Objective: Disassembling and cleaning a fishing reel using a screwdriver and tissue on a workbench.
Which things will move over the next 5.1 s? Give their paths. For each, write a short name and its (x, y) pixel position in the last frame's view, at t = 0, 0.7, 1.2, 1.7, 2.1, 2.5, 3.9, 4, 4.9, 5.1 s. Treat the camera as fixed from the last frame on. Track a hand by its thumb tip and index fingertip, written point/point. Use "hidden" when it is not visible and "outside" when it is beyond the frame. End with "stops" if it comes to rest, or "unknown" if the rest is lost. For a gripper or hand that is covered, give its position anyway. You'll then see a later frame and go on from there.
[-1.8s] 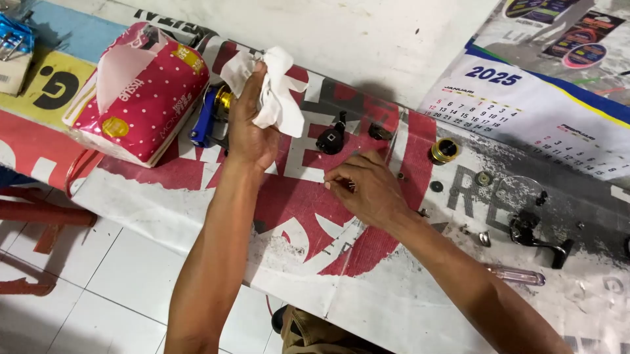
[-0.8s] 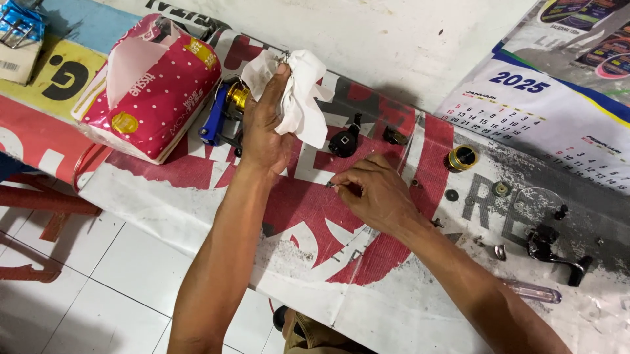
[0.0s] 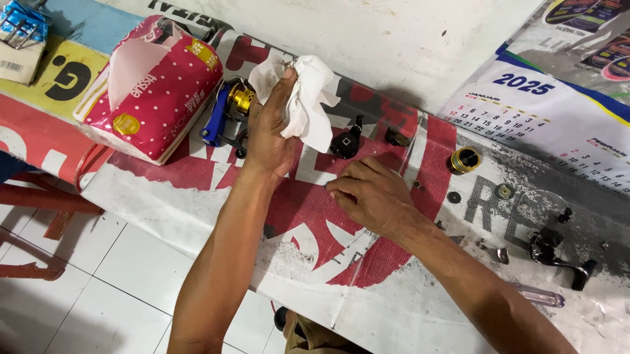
right hand: (336, 194)/(331, 193) (342, 182)/(340, 182) (337, 187)/(337, 184) (335, 187)/(329, 185) (332, 186)/(333, 189) (345, 181)/(341, 176) (335, 182)/(318, 162) (336, 182)/(318, 162) (342, 184)/(338, 187) (342, 187)/(340, 187)

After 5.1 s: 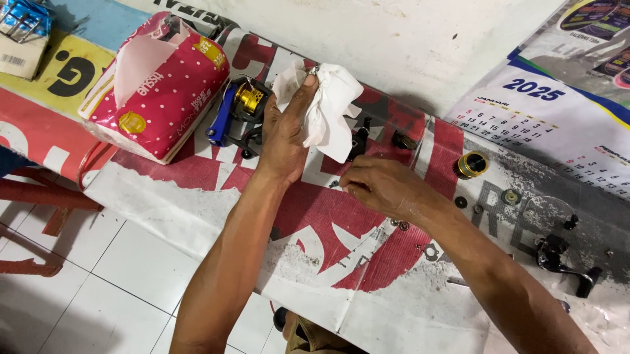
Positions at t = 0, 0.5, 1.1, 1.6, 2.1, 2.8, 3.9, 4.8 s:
white tissue: (324, 107) (323, 107) (325, 108) (325, 110) (339, 117) (405, 176) (528, 138) (451, 157)
thin metal reel shaft: hidden hidden hidden hidden hidden hidden (521, 130) (542, 153)
left hand: (316, 77)/(313, 78) (314, 80)/(311, 80) (315, 85)/(311, 83) (317, 81)/(311, 81) (333, 91)/(331, 84) (411, 156)/(409, 157) (527, 133)/(527, 121) (453, 113)/(434, 133)
right hand: (348, 190)/(345, 190) (341, 183)/(345, 184) (333, 182)/(342, 181) (338, 188)/(341, 186) (359, 182)/(366, 183) (453, 166)/(454, 155) (513, 183)/(517, 161) (490, 204)/(483, 179)

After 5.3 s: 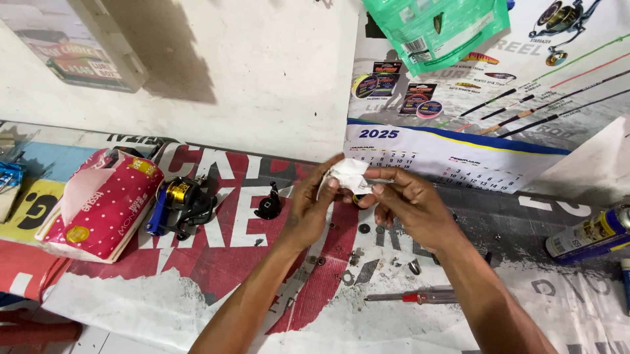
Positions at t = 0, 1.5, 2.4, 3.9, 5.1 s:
white tissue: (346, 176) (332, 182) (302, 168) (234, 243) (231, 241)
thin metal reel shaft: (379, 181) (379, 186) (347, 189) (271, 234) (271, 233)
small metal slider block: (259, 241) (259, 241) hidden (245, 240) (251, 237)
left hand: (332, 179)/(341, 157) (325, 174)/(333, 187) (306, 164)/(313, 177) (249, 248)/(252, 241) (254, 240)/(254, 237)
right hand: (378, 192)/(366, 174) (399, 179)/(396, 182) (358, 207)/(350, 206) (278, 234)/(283, 230) (281, 232)/(283, 231)

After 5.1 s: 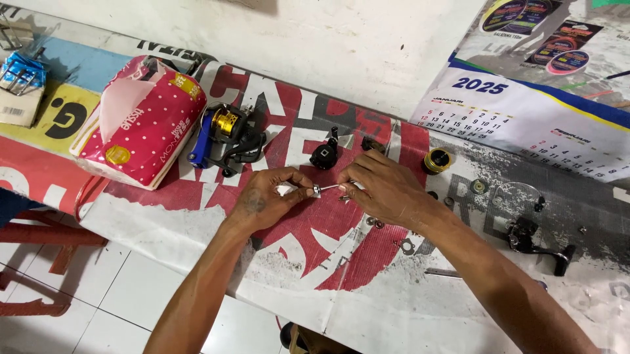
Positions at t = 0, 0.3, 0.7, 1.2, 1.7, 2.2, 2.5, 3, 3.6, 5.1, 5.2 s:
white tissue: (285, 188) (285, 188) (283, 190) (283, 191) (284, 192) (283, 189) (279, 186) (275, 190) (272, 179) (604, 230) (592, 228)
thin metal reel shaft: (333, 187) (333, 187) (335, 186) (324, 189) (323, 187) (320, 189) (325, 183) (312, 192) stops
small metal slider block: (317, 190) (317, 191) (313, 191) (311, 193) (310, 191) (310, 191) (310, 187) (301, 196) (296, 203) stops
left hand: (311, 192)/(311, 188) (313, 191)/(314, 185) (307, 190)/(313, 188) (303, 192)/(309, 192) (305, 192)/(311, 188) (308, 190)/(311, 188) (307, 187)/(313, 179) (297, 192)/(302, 189) (304, 175)/(306, 174) (607, 250)/outside (590, 250)/(616, 190)
right hand: (345, 188)/(346, 187) (347, 188)/(350, 187) (349, 188)/(351, 186) (336, 189)/(338, 190) (333, 186)/(336, 187) (330, 187)/(339, 191) (338, 185)/(337, 182) (323, 192)/(323, 190) (355, 190)/(350, 187) (605, 239)/(603, 229) (595, 235)/(592, 225)

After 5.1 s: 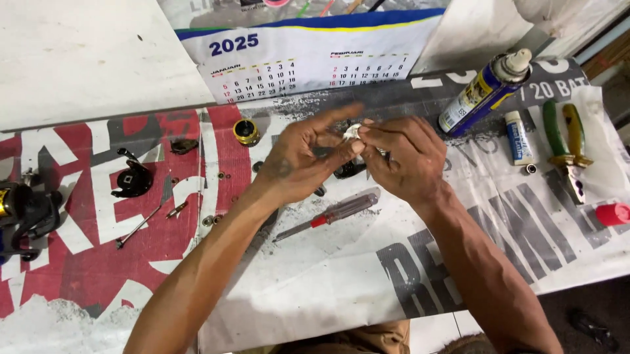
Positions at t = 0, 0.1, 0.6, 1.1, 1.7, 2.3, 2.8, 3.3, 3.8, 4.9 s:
white tissue: (352, 133) (351, 134) (387, 122) (387, 143) hidden hidden hidden hidden hidden hidden
black reel body with foot: (349, 167) (349, 167) (349, 167) (349, 167) (346, 161) (324, 162) (308, 158) (315, 158) (315, 158) (298, 155)
small round metal gear: hidden hidden hidden hidden hidden hidden hidden hidden (313, 172) (328, 168)
left hand: (357, 150)/(365, 106) (357, 154)/(350, 93) (323, 139)/(323, 126) (321, 207)/(314, 185) (325, 192)/(323, 154) (315, 131)/(345, 146) (282, 132)/(325, 136) (292, 139)/(332, 135) (291, 142)/(332, 136) (313, 164)/(311, 136)
right hand: (362, 140)/(356, 132) (359, 139)/(350, 131) (399, 113)/(393, 114) (375, 139)/(363, 130) (358, 174)/(360, 167) (345, 165)/(346, 159) (338, 178)/(329, 166) (319, 174)/(313, 171) (320, 169)/(317, 167) (337, 170)/(336, 170)

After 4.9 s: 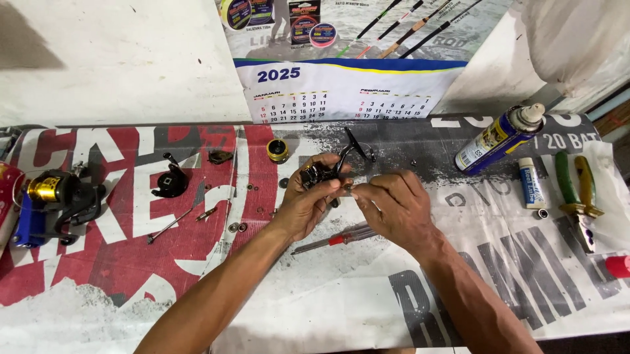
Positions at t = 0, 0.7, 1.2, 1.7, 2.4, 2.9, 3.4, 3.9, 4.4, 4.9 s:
white tissue: hidden (393, 191) (427, 175) (408, 174) (370, 167) (372, 177) (386, 165) (380, 176) stops
black reel body with foot: (323, 174) (345, 179) (375, 196) (367, 199) stops
small round metal gear: (350, 189) hidden hidden (379, 163) (354, 174) (355, 179) (359, 176) (363, 172) stops
left hand: (336, 184)/(337, 159) (340, 181)/(353, 162) (373, 197)/(377, 188) (373, 193)/(369, 179) (348, 173)/(352, 176) (353, 177)/(354, 182) (346, 172)/(347, 177) (359, 176)/(364, 177) (360, 177)/(354, 167) (362, 182)/(353, 160)
right hand: (359, 191)/(358, 191) (374, 179)/(368, 176) (405, 156)/(403, 155) (382, 164)/(382, 163) (372, 174)/(379, 142) (364, 183)/(365, 168) (389, 160)/(375, 156) (372, 177)/(367, 165) (367, 179)/(360, 166) (370, 173)/(358, 165)

